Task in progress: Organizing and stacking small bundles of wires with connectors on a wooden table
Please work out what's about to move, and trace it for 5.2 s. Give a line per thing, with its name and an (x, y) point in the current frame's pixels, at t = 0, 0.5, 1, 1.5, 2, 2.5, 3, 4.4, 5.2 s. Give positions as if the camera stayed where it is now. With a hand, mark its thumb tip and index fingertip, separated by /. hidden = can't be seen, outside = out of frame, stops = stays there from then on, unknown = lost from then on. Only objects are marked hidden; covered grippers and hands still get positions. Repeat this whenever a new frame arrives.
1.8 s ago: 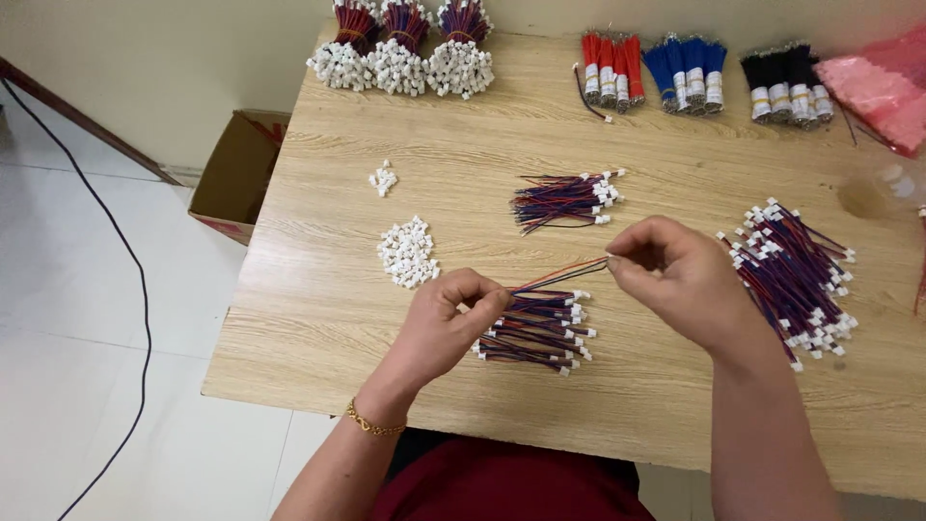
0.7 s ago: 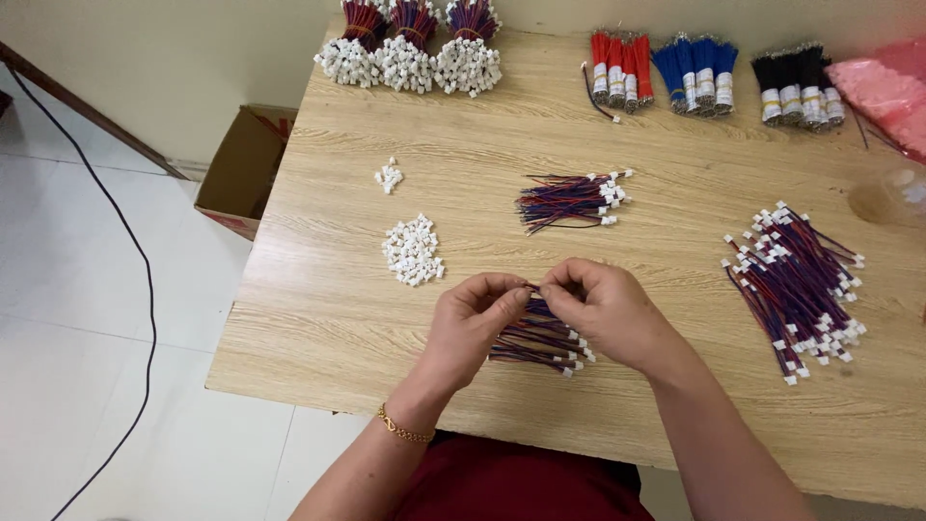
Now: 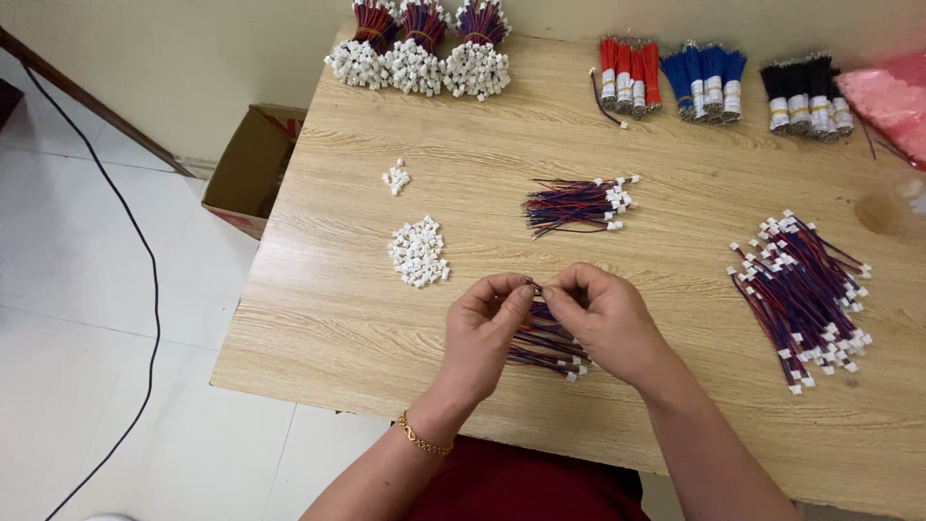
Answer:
red, blue and black wire set with connector: (540, 289) (536, 287) (529, 288) (520, 295) (527, 285) (522, 277) (528, 283) (541, 300) (537, 299)
left hand: (529, 290)/(529, 287) (524, 287)/(527, 289) (509, 284)/(515, 287) (509, 295)/(512, 294) (412, 210)/(413, 202) (433, 219)/(433, 217) (432, 224)/(438, 217) (518, 302)/(526, 287) (516, 300)/(523, 289)
right hand: (546, 297)/(546, 296) (543, 291)/(542, 296) (538, 295)/(539, 291) (526, 301)/(523, 297) (529, 297)/(529, 298) (528, 284)/(526, 285) (535, 293)/(534, 294) (544, 309)/(551, 315) (538, 310)/(542, 316)

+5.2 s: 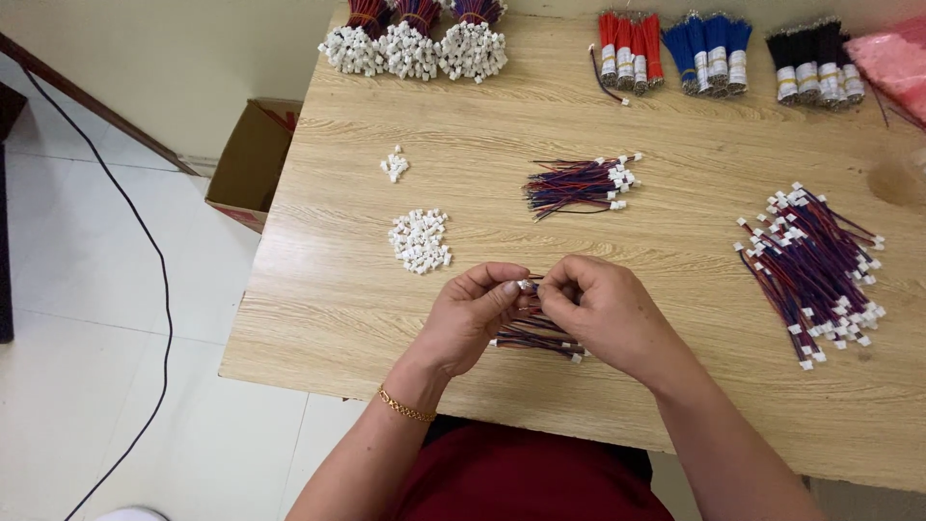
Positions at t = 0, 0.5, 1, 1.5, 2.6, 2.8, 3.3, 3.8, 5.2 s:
red, blue and black wire set with connector: (538, 282) (537, 280) (536, 282) (531, 274) (533, 273) (532, 269) (539, 261) (554, 252) (553, 268)
red, blue and black wire set with connector: (582, 211) (582, 211) (582, 211) (582, 211) (582, 211) (582, 211) (582, 211) (574, 209) (570, 246)
small white connector housing: (524, 285) (524, 283) (527, 286) (519, 273) (521, 272) (521, 269) (529, 260) hidden hidden
left hand: (517, 284)/(525, 273) (520, 282)/(528, 271) (523, 284)/(531, 274) (512, 273)/(520, 265) (515, 275)/(522, 266) (514, 272)/(522, 262) (524, 263)/(531, 256) (509, 251)/(517, 250) (539, 259)/(553, 261)
right hand: (539, 293)/(544, 299) (543, 293)/(546, 297) (540, 291)/(540, 293) (534, 288)/(540, 286) (541, 271)/(547, 282) (537, 270)/(542, 276) (540, 256)/(543, 261) (614, 212)/(621, 198) (595, 242)/(592, 236)

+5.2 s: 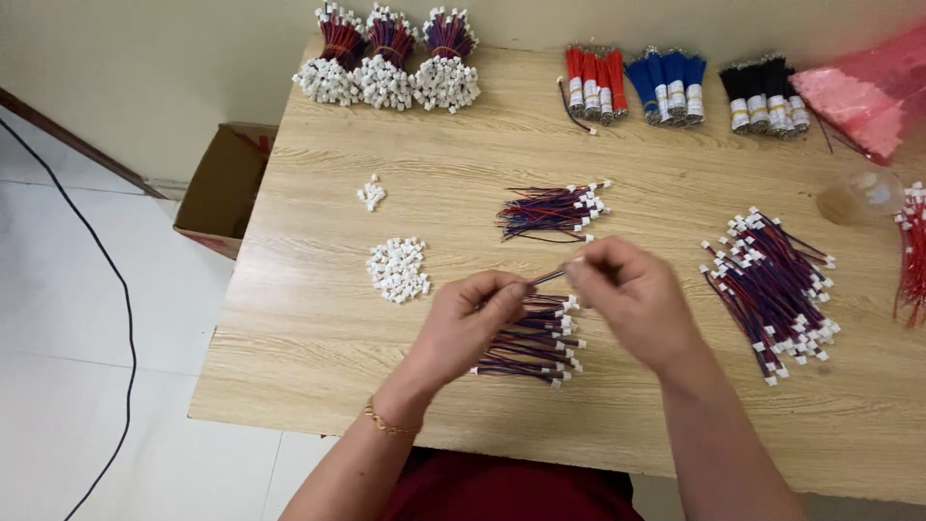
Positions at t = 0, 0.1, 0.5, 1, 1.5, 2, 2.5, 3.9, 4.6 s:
red, blue and black wire set with connector: (547, 276) (544, 276) (538, 287) (516, 296) (517, 300) (493, 305) (502, 275) (514, 302) (512, 306)
left hand: (518, 290)/(531, 291) (502, 291)/(511, 296) (493, 296)/(501, 304) (484, 284)/(496, 285) (500, 296)/(502, 299) (481, 306)/(482, 309) (424, 241)/(420, 241) (489, 293)/(498, 291) (495, 304)/(501, 294)
right hand: (571, 273)/(568, 266) (594, 261)/(592, 260) (558, 276)/(566, 251) (528, 307)/(527, 305) (526, 307)/(524, 307) (502, 315)/(503, 312) (509, 286)/(510, 288) (519, 313)/(525, 316) (517, 316)/(523, 318)

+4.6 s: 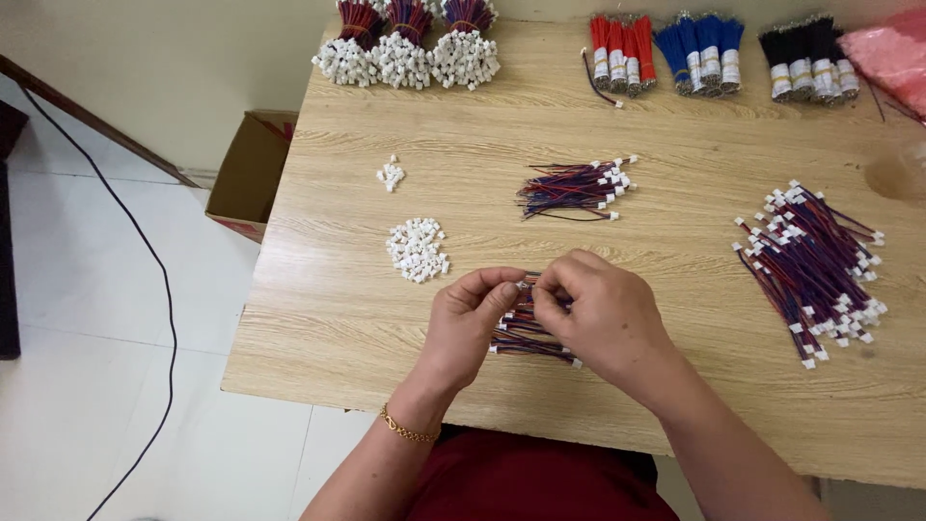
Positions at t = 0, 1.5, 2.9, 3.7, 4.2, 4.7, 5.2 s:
red, blue and black wire set with connector: (532, 284) (527, 288) (529, 280) (551, 271) (557, 268) hidden hidden
red, blue and black wire set with connector: (576, 219) (576, 219) (576, 219) (573, 219) (586, 206) (575, 226) (555, 263)
small white connector housing: (521, 285) (521, 292) (515, 279) (508, 271) (512, 273) hidden hidden
left hand: (515, 283)/(521, 273) (520, 287)/(527, 280) (509, 279)/(514, 272) (498, 279)/(502, 267) (534, 270)/(541, 243) (551, 260)/(547, 222) (552, 277)/(561, 265)
right hand: (537, 294)/(543, 296) (533, 292)/(533, 296) (534, 287)/(540, 290) (607, 227)/(617, 209) (626, 206)/(633, 191) (612, 226)/(615, 210) (564, 256)/(556, 244)

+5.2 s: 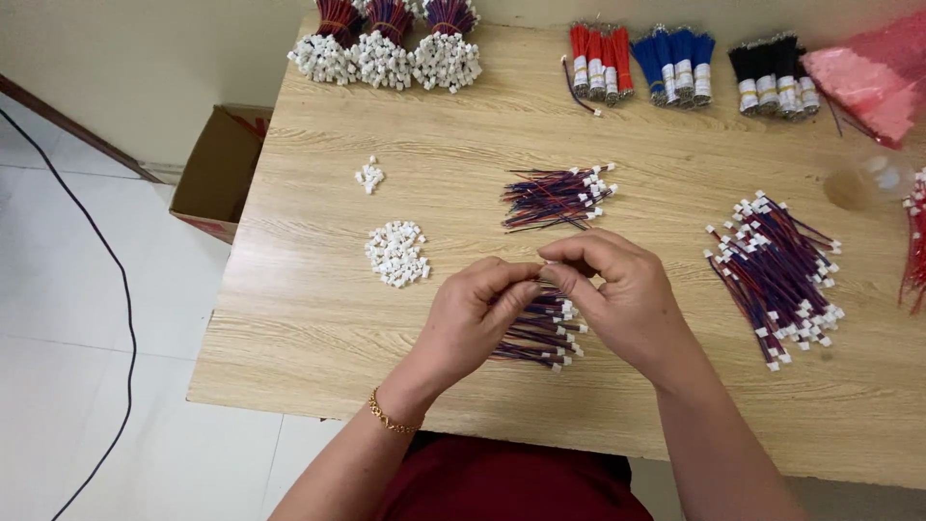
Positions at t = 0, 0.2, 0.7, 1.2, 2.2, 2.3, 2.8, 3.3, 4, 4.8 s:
red, blue and black wire set with connector: (538, 271) (534, 275) (536, 274) (511, 292) (498, 282) (498, 283) (497, 286) (501, 292) (498, 288) (509, 282)
left hand: (535, 285)/(544, 272) (523, 282)/(529, 280) (493, 291)/(500, 296) (505, 297)/(509, 293) (487, 284)/(487, 284) (487, 286)/(491, 285) (490, 286)/(498, 285) (488, 286)/(495, 293) (483, 282)/(499, 288) (416, 242)/(414, 232)
right hand: (548, 264)/(540, 253) (556, 262)/(547, 250) (575, 257)/(577, 229) (519, 294)/(514, 295) (511, 284)/(500, 279) (507, 286)/(503, 281) (509, 287)/(509, 288) (506, 298)/(509, 297) (506, 293)/(509, 296) (512, 290)/(511, 292)

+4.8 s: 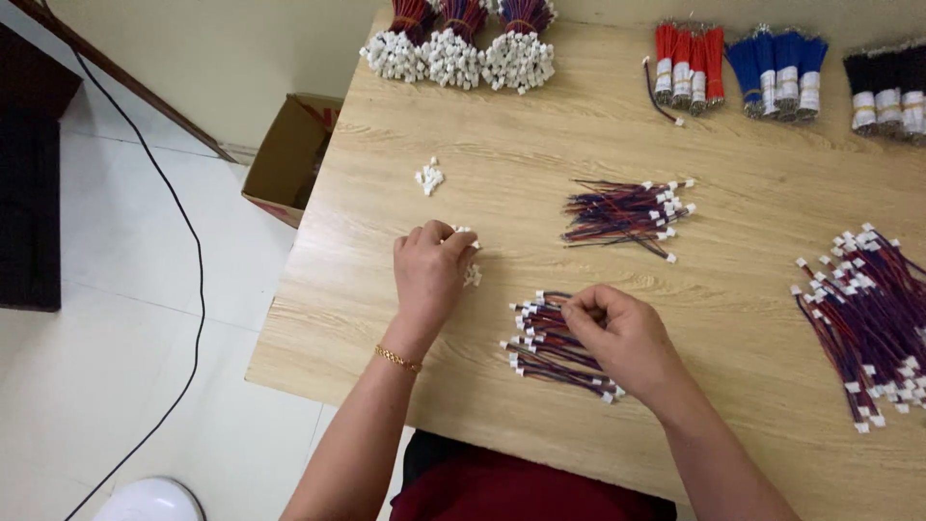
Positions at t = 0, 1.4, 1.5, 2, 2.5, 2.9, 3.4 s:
red, blue and black wire set with connector: (566, 302) (574, 316) (571, 316) (570, 321) (566, 309) (568, 312) (574, 320)
left hand: (471, 250)/(471, 240) (548, 313)/(553, 299) (550, 314)/(556, 302) (553, 319)/(561, 308) (553, 310)/(558, 301) (547, 310)/(554, 302) (550, 317)/(559, 307)
right hand: (569, 312)/(567, 313) (575, 324)/(581, 329) (574, 326)/(578, 331) (572, 326)/(575, 336) (571, 316)/(567, 313) (567, 335)/(567, 330) (579, 327)/(581, 334)

